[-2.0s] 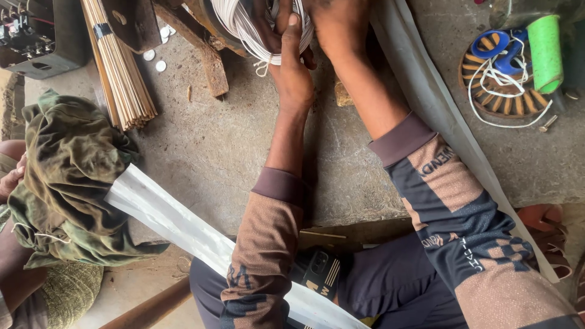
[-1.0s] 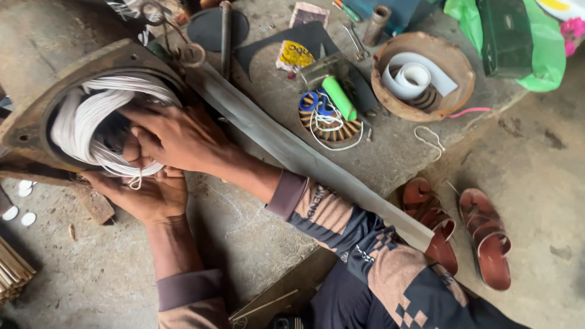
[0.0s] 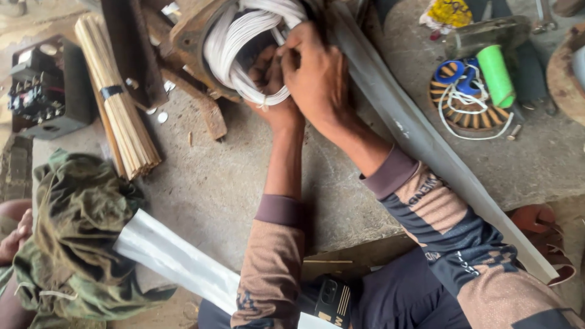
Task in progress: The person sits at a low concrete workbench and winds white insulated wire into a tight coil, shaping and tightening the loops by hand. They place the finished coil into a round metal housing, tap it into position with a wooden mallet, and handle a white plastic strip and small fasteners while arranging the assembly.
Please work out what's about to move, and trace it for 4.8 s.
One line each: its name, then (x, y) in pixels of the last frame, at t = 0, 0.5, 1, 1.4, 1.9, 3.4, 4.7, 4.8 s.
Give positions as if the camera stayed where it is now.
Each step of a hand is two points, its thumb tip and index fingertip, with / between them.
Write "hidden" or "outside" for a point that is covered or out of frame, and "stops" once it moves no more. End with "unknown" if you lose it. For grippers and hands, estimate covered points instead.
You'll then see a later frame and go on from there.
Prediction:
coil of white insulated wire: (254, 53) (261, 55) (258, 56) (256, 55) (254, 48) (259, 45) (273, 50) (273, 50)
left hand: (279, 57)/(273, 52) (286, 51)/(281, 48) (283, 55)/(283, 46) (291, 52)/(291, 50) (281, 42)/(277, 35) (266, 42)/(282, 49) (299, 41)/(306, 46) (298, 41)/(306, 50)
right hand: (286, 47)/(295, 39) (303, 50)/(304, 33) (292, 57)/(292, 36) (303, 45)/(297, 35) (291, 44)/(297, 38) (303, 53)/(282, 40) (324, 38)/(316, 26) (320, 36)/(314, 24)

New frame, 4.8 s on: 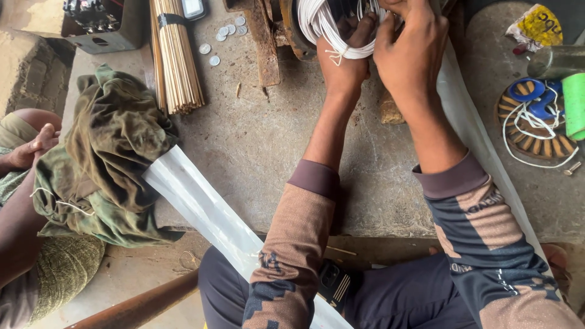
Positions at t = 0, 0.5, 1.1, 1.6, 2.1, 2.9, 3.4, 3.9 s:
left hand: (369, 18)/(372, 30) (370, 15)/(375, 31) (366, 11)/(370, 25) (368, 17)/(370, 26) (359, 15)/(367, 20) (361, 20)/(365, 30) (367, 16)/(374, 24) (371, 12)/(376, 17)
right hand: (395, 18)/(394, 3) (393, 15)/(389, 2) (413, 3)/outside (398, 4)/(406, 5) (390, 8)/(394, 4) (377, 7)/(387, 11) (377, 9)/(384, 9) (387, 9)/(393, 6)

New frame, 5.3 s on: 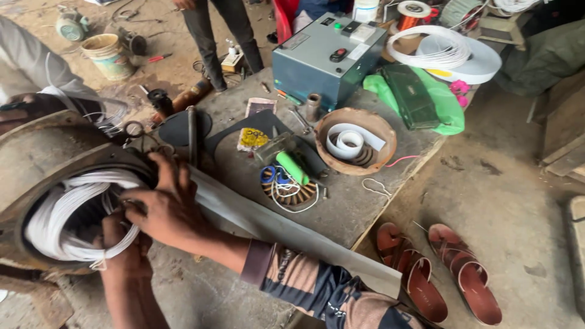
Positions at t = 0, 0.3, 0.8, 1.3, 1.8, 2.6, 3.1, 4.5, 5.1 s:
coil of white insulated wire: (84, 216) (105, 207) (120, 201) (116, 203) (112, 204) (106, 206) (114, 201) stops
left hand: (113, 213)/(129, 209) (132, 210)/(144, 215) (132, 208)/(151, 202) (130, 211)/(143, 209) (137, 201)/(123, 200) (118, 213)/(127, 208) (137, 206)/(139, 203) (143, 203)/(147, 201) (133, 202)/(149, 203)
right hand: (132, 212)/(127, 197) (139, 199)/(171, 169) (151, 189)/(190, 148) (153, 192)/(183, 147) (149, 194)/(183, 148) (143, 191)/(181, 150) (150, 188)/(184, 148) (156, 187)/(176, 162) (149, 189)/(175, 160)

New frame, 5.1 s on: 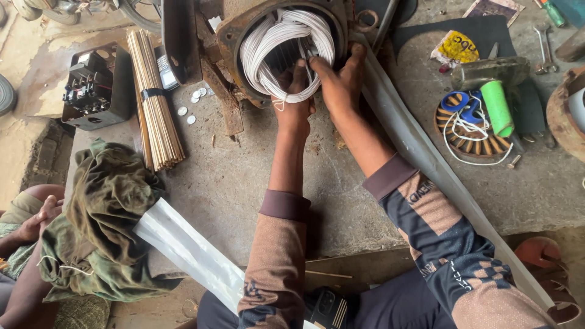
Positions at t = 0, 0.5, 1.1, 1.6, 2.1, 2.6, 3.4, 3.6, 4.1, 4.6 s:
coil of white insulated wire: (287, 55) (290, 55) (296, 56) (270, 58) (282, 58) (287, 69) (307, 65) (305, 66) (295, 68) (285, 65)
short white tie string: (279, 103) (279, 103) (279, 103) (279, 103) (279, 103) (279, 103) (279, 103) (279, 103) (279, 103) (284, 126)
left hand: (300, 63)/(310, 71) (308, 67)/(313, 76) (314, 72)/(320, 73) (295, 75)/(297, 83) (293, 80)/(300, 81) (303, 75)/(310, 75) (311, 78)/(326, 79) (309, 74)/(324, 78) (301, 78)/(319, 81) (272, 114)/(280, 104)
right hand: (315, 58)/(349, 38) (308, 57)/(362, 42) (318, 58)/(343, 37) (288, 44)/(346, 16) (307, 55)/(326, 46) (317, 65)/(338, 48) (328, 61)/(342, 50) (326, 60)/(339, 51) (318, 63)/(334, 52) (307, 61)/(327, 45)

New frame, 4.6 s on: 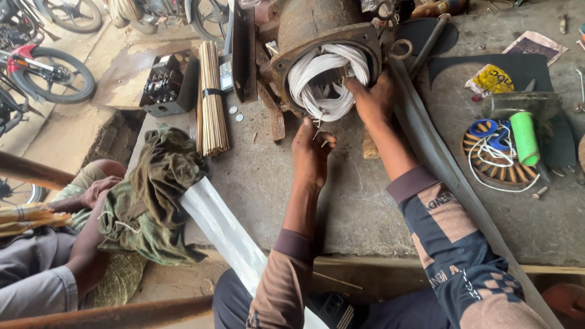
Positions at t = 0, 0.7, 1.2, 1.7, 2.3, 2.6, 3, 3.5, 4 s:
coil of white insulated wire: (327, 81) (339, 80) (339, 79) (340, 71) (345, 66) stops
short white tie string: (318, 127) (320, 123) (322, 124) (322, 110) (327, 103) (329, 103) (332, 104) (327, 102) (316, 101)
left hand: (308, 122)/(317, 115) (314, 124)/(314, 115) (314, 121)/(316, 122) (326, 116)/(317, 106) (323, 105)/(323, 100) (323, 106)/(327, 107) (329, 109)/(332, 111) (324, 103)/(328, 96) (302, 104)/(307, 104)
right hand: (348, 80)/(368, 67) (357, 80)/(372, 66) (357, 81)/(374, 64) (359, 76)/(375, 61) (363, 71)/(405, 56) (363, 70)/(402, 56) (362, 68)/(396, 51) stops

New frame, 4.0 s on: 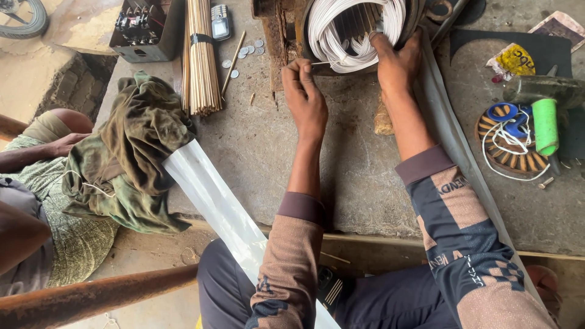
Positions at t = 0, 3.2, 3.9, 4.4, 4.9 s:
coil of white insulated wire: (356, 29) (345, 24) (339, 20) stops
short white tie string: (322, 63) (281, 251) stops
left hand: (303, 66)/(308, 67) (343, 12)/outside (319, 45)/(318, 54) (313, 52)/(316, 55) (310, 42)/(316, 50)
right hand: (375, 35)/(407, 19) (330, 47)/(341, 56) (326, 55)/(332, 53) (333, 43)/(339, 45) (320, 53)/(328, 43)

